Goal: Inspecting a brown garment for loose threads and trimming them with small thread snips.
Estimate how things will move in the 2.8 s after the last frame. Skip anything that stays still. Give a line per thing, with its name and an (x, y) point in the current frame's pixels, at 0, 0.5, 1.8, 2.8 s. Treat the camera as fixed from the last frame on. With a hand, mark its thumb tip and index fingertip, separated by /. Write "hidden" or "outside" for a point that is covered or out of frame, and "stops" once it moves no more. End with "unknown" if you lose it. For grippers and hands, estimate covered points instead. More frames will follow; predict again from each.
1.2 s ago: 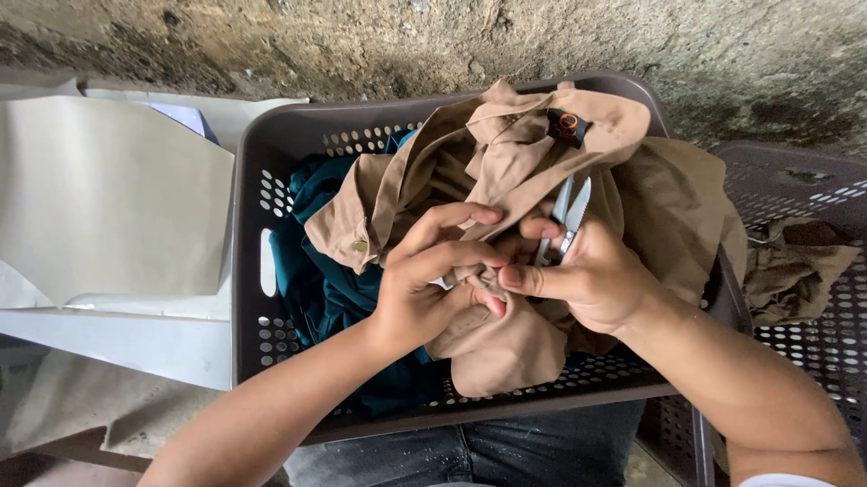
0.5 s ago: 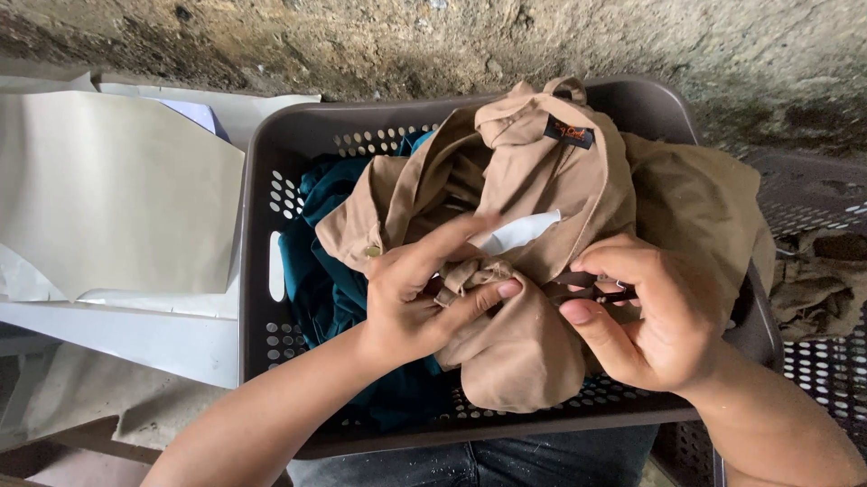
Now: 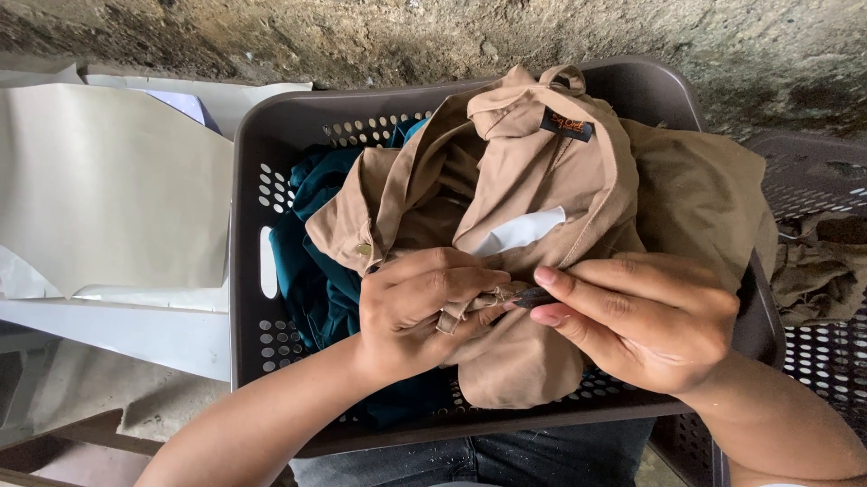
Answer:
small thread snips: (534, 295) (526, 286) (581, 285) (616, 268)
left hand: (513, 310)/(497, 286) (507, 303)/(503, 275) (524, 291)/(486, 213) (495, 260)/(492, 241)
right hand: (539, 305)/(545, 275) (532, 295)/(538, 272) (526, 288)/(530, 272) (557, 266)/(559, 237)

